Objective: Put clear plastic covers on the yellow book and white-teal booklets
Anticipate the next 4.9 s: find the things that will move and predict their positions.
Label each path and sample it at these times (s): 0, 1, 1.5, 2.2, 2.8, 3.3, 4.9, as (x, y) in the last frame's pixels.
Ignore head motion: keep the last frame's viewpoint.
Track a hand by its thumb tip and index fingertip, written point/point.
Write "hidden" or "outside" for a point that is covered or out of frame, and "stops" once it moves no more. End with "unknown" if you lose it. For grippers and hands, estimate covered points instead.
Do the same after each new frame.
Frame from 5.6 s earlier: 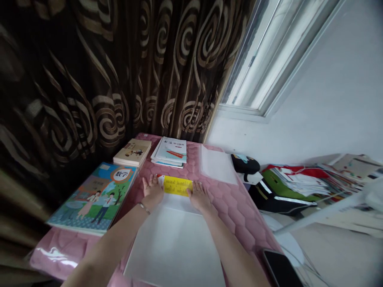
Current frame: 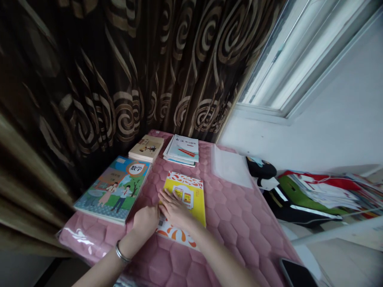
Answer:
left hand: (154, 210)/(155, 211) (153, 210)/(155, 213) (154, 208)/(155, 210) (184, 186)/(180, 176) (180, 209)/(178, 193) (174, 216)/(177, 200) (211, 213)/(209, 205)
right hand: (160, 206)/(157, 194) (192, 188)/(197, 181) (177, 225)/(181, 208) (188, 226)/(192, 211) (189, 227)/(193, 211) (180, 224)/(181, 207) unknown

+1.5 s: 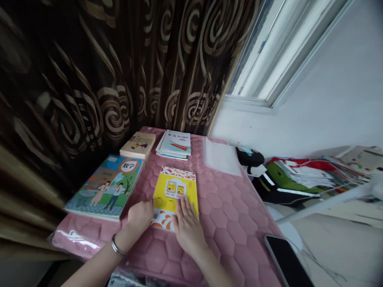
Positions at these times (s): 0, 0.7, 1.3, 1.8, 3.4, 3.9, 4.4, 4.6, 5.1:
yellow book with orange-patterned edges: (175, 198) (176, 198) (174, 198) (176, 197) (178, 194) (183, 199) (186, 194) stops
left hand: (148, 204)/(149, 206) (177, 179)/(173, 170) (174, 201)/(171, 187) (168, 208)/(170, 194) (202, 203)/(200, 196) (165, 185)/(164, 185) (167, 178)/(167, 177) (166, 180)/(166, 175) (167, 182)/(170, 177)
right hand: (171, 217)/(175, 201) (182, 217)/(186, 203) (183, 218)/(186, 203) (174, 215)/(175, 200) unknown

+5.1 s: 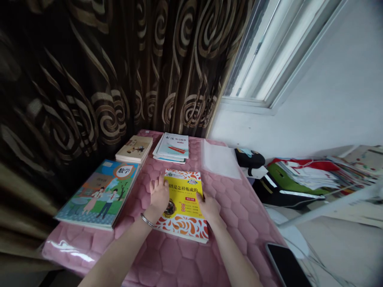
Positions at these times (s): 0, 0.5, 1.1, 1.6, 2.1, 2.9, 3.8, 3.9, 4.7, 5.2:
yellow book with orange-patterned edges: (181, 202) (182, 201) (181, 200) (181, 201) (181, 200) (180, 198) (182, 185) stops
left hand: (163, 187)/(167, 181) (183, 182)/(180, 172) (175, 180)/(172, 170) (176, 179)/(172, 170) (175, 214)/(175, 197) (162, 214)/(165, 201) (165, 198)/(168, 192) (165, 198)/(168, 192) (166, 211)/(170, 195) (160, 210)/(162, 195)
right hand: (198, 193)/(196, 194) (198, 193)/(196, 194) (184, 181)/(186, 174) (192, 179)/(197, 174) (191, 179)/(196, 173) (197, 218)/(199, 203) (198, 199)/(197, 190) (197, 200)/(197, 190) (198, 202)/(196, 191) (201, 218)/(206, 201)

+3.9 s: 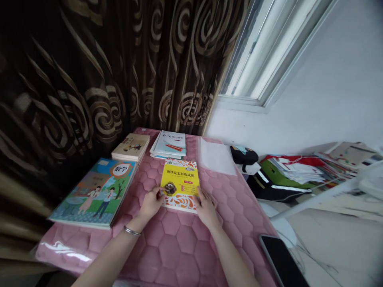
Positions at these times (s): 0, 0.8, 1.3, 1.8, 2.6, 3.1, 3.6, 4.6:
left hand: (162, 195)/(166, 190) (164, 208)/(167, 193) (158, 208)/(160, 193) (160, 205)/(163, 200) (166, 208)/(168, 198) (197, 211)/(197, 205) stops
right hand: (195, 196)/(194, 187) (195, 198)/(193, 187) (198, 213)/(203, 197) (200, 211)/(198, 205) (203, 212)/(200, 208) (204, 212)/(201, 209) (204, 210)/(202, 210) (209, 215)/(201, 210)

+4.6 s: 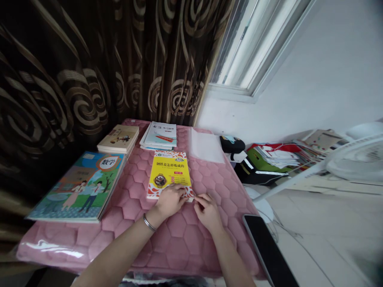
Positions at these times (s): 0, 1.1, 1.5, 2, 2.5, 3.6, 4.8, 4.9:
yellow book with orange-patterned edges: (170, 174) (170, 174) (170, 175) (169, 174) (170, 175) (170, 175) (167, 179) (163, 182)
left hand: (187, 198)/(187, 195) (150, 196)/(152, 195) (148, 197)/(151, 195) (166, 198)/(170, 197) (149, 197)/(153, 194) (148, 198)/(151, 188) (136, 191)/(138, 183) (128, 189)/(128, 182)
right hand: (198, 201)/(191, 198) (181, 198)/(179, 197) (191, 199)/(185, 196) (173, 199)/(172, 197) (193, 199)/(187, 198) (193, 199)/(189, 193) (175, 158)/(177, 158) (178, 165)/(182, 166)

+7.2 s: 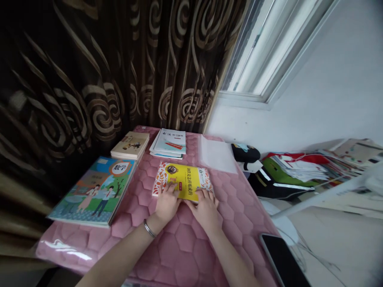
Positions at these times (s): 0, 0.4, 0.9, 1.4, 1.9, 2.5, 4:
left hand: (179, 198)/(182, 193) (159, 195)/(162, 191) (152, 193)/(159, 190) (169, 197)/(167, 192) (165, 196)/(166, 192) (153, 193)/(158, 190) unknown
right hand: (188, 198)/(194, 193) (204, 202)/(205, 197) (213, 203)/(207, 199) (195, 201)/(201, 196) (204, 202)/(204, 198) (213, 204)/(207, 199) (197, 185)/(198, 192)

